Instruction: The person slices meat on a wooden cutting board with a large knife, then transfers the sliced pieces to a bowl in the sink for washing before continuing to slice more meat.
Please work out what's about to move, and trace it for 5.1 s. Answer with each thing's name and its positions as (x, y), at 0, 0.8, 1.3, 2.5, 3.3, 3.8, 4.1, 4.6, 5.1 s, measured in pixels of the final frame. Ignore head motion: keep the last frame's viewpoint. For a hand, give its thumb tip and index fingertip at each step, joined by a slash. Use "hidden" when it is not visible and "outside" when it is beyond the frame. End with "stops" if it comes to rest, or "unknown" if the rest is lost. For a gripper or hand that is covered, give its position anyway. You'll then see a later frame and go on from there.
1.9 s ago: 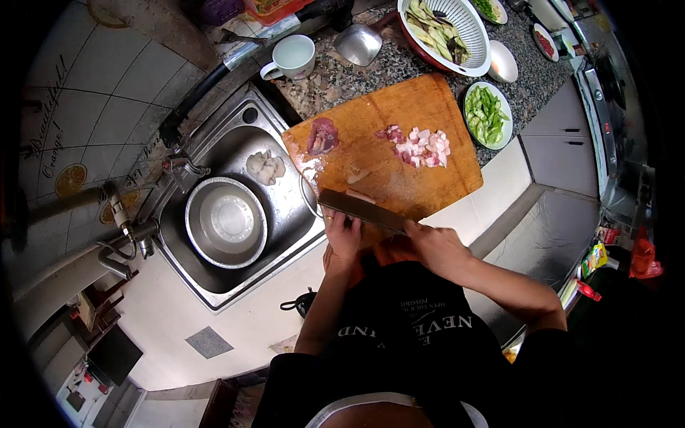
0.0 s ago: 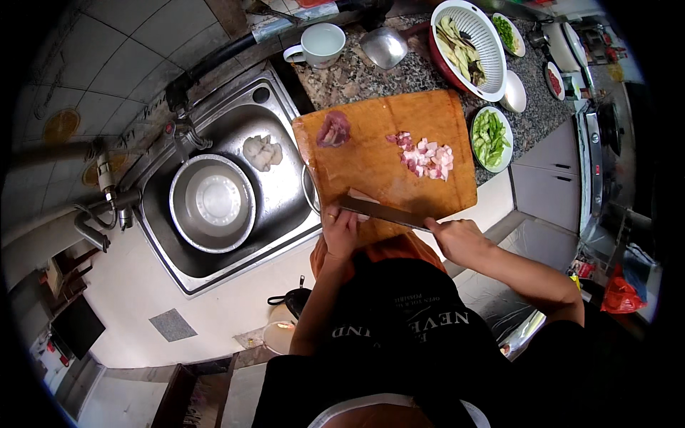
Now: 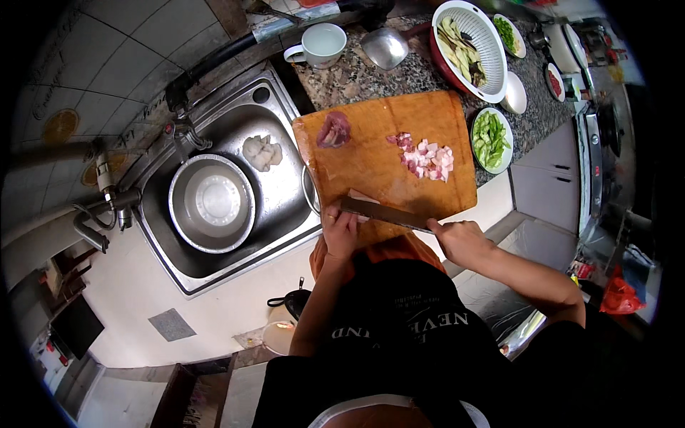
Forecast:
large dark cleaver: (390, 215) (388, 216) (348, 194) (361, 203) (334, 197) (381, 165) (394, 185) (398, 189) (384, 185)
piece of fatty pork: (362, 205) (360, 205) (363, 209) (356, 198) (347, 187) (358, 198) (365, 199) (363, 194) (368, 190)
left hand: (354, 214)/(353, 209) (351, 214)/(351, 209) (357, 209)/(356, 206) (359, 211)/(350, 198) (356, 207)/(353, 198) (354, 201)/(350, 196) (363, 197)/(361, 193) (361, 183)/(352, 179) (371, 203)/(368, 188)
right hand: (444, 238)/(435, 226) (434, 242)/(430, 227) (404, 224)/(393, 204) (407, 230)/(403, 215) (380, 215)/(377, 203) (417, 198)/(412, 177) (420, 212)/(417, 193) (421, 220)/(421, 206) (416, 214)/(410, 198)

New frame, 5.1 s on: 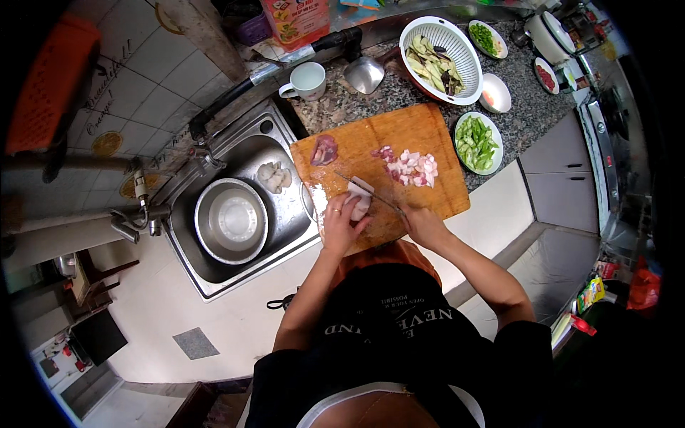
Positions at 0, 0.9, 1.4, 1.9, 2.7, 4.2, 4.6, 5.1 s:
large dark cleaver: (375, 197) (379, 204) (345, 190) (417, 173) (409, 185) (420, 198) (405, 208) (408, 209)
pale strip of pork skin: hidden hidden (360, 184) (363, 173) (228, 271) hidden hidden hidden
left hand: (364, 213)/(358, 200) (363, 212)/(361, 203) (361, 211)/(360, 200) (359, 178)/(354, 165) (227, 276)/(221, 265) (281, 231)/(279, 225) (354, 212)/(345, 200) (351, 218)/(338, 212)
right hand: (407, 221)/(400, 206) (406, 221)/(396, 204) (385, 213)/(378, 197) (434, 212)/(432, 204) (431, 214)/(431, 207) (431, 232)/(431, 221) (427, 240)/(429, 228) (431, 238)/(432, 228)

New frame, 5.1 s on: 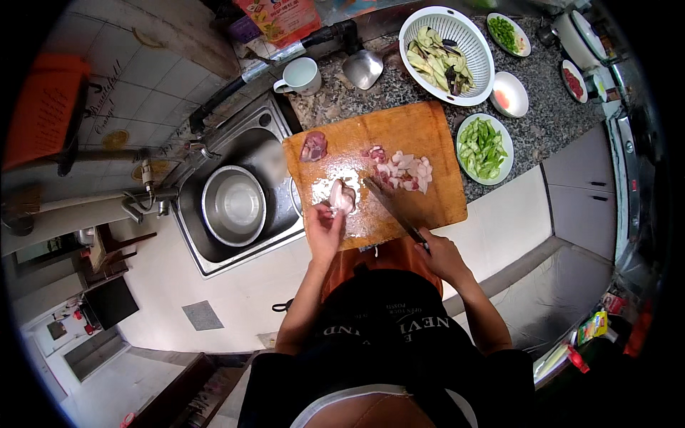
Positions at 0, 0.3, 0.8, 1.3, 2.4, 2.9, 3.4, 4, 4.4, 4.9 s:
large dark cleaver: (397, 213) (394, 215) (361, 216) (353, 211) (355, 186) (396, 191) (400, 196) (398, 203) (397, 204) (392, 209)
piece of fatty pork: (341, 197) (341, 198) (343, 195) (345, 195) (350, 194) (352, 191) (369, 210) (366, 206) (343, 215) (360, 216)
pale chunk of fatty pork: hidden hidden hidden hidden (341, 206) (327, 168) stops
left hand: (341, 215)/(328, 207) (339, 206)/(333, 198) (348, 213)/(339, 201) (348, 213)/(338, 201) (341, 218)/(343, 200) (322, 182)/(319, 162) (364, 213)/(363, 206) (363, 222)/(364, 210) (349, 223)/(342, 220) (359, 222)/(353, 210)
right hand: (418, 246)/(420, 235) (416, 247)/(417, 238) (403, 244)/(402, 234) (395, 236)/(392, 229) (376, 208)/(378, 200) (418, 233)/(424, 222) (421, 235)/(426, 224) (425, 236)/(427, 224) (428, 231)/(428, 220) (422, 236)/(422, 225)

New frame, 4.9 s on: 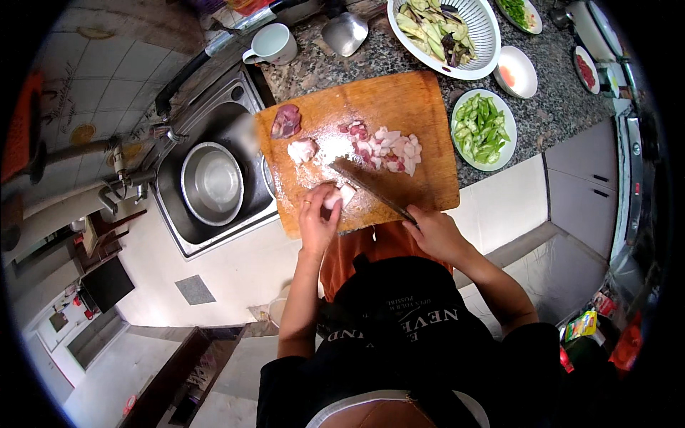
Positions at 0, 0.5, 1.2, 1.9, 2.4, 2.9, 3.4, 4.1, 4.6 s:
large dark cleaver: (375, 192) (365, 197) (349, 214) (365, 189) (396, 189) (388, 198) (364, 188) (382, 195) (369, 183)
piece of fatty pork: (339, 197) (341, 199) (344, 195) (347, 180) (361, 181) (368, 180) (361, 202) (364, 202) hidden
left hand: (338, 203)/(332, 191) (332, 206)/(326, 204) (335, 204)/(330, 202) (324, 190)/(320, 183) (365, 189)/(356, 179) (367, 195)/(367, 184) (367, 198)/(366, 189) (366, 194)/(364, 188) (366, 193)/(364, 186)
right hand: (407, 223)/(408, 210) (399, 231)/(401, 225) (378, 249)/(377, 240) (396, 228)/(403, 218) (424, 224)/(426, 209) (430, 230)/(430, 222) (407, 214)/(407, 202) (430, 216)/(430, 210) (420, 204)/(416, 197)

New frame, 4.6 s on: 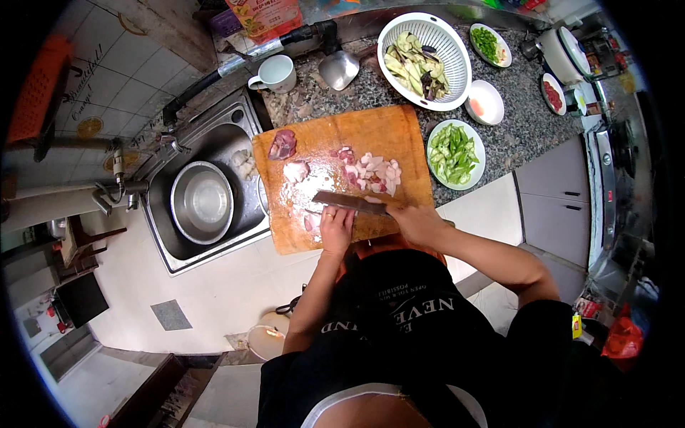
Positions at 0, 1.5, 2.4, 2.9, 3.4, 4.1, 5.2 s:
large dark cleaver: (354, 203) (314, 201) (333, 197) (363, 206) (334, 194) (356, 202) (366, 206)
left hand: (350, 215)/(348, 209) (344, 212)/(342, 209) (353, 211)/(350, 207) (366, 216)/(364, 211) (365, 215)/(364, 212) (363, 214)/(361, 214) (312, 224)/(306, 215)
right hand: (401, 221)/(397, 215) (362, 210)/(352, 205) (376, 213)/(371, 205) (401, 218)/(395, 211) (378, 207)/(370, 198) (396, 217)/(387, 206) (399, 218)/(398, 210)

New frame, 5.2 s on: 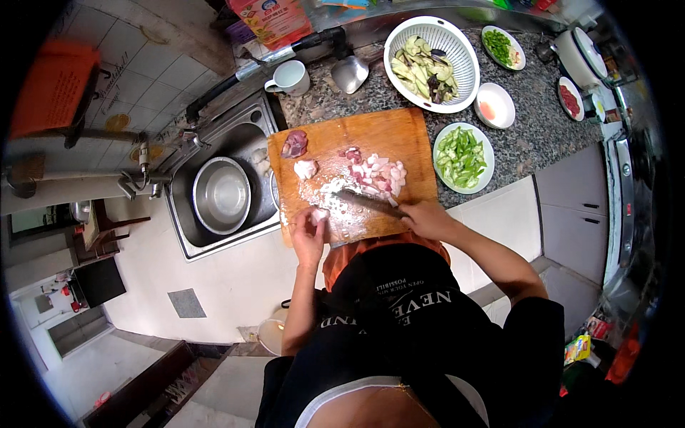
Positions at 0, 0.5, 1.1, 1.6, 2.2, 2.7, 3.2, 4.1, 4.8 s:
large dark cleaver: (372, 204) (371, 201) (338, 206) (338, 209) (333, 209) (346, 216) (336, 212) (310, 210) (311, 197)
small pink piece of pork: (319, 215) (336, 209) (339, 202) (338, 216) (337, 217) (338, 220) hidden hidden hidden
left hand: (320, 219)/(315, 210) (337, 216)/(330, 210) (342, 216)/(341, 211) (342, 218)/(340, 212) stops
right hand: (404, 218)/(403, 210) (396, 224)/(397, 216) (377, 224)/(372, 216) (375, 227)/(370, 218) (370, 226)/(365, 217) (385, 232)/(378, 222) (378, 226)/(365, 210) (353, 218)/(347, 210) (351, 211)/(344, 203)

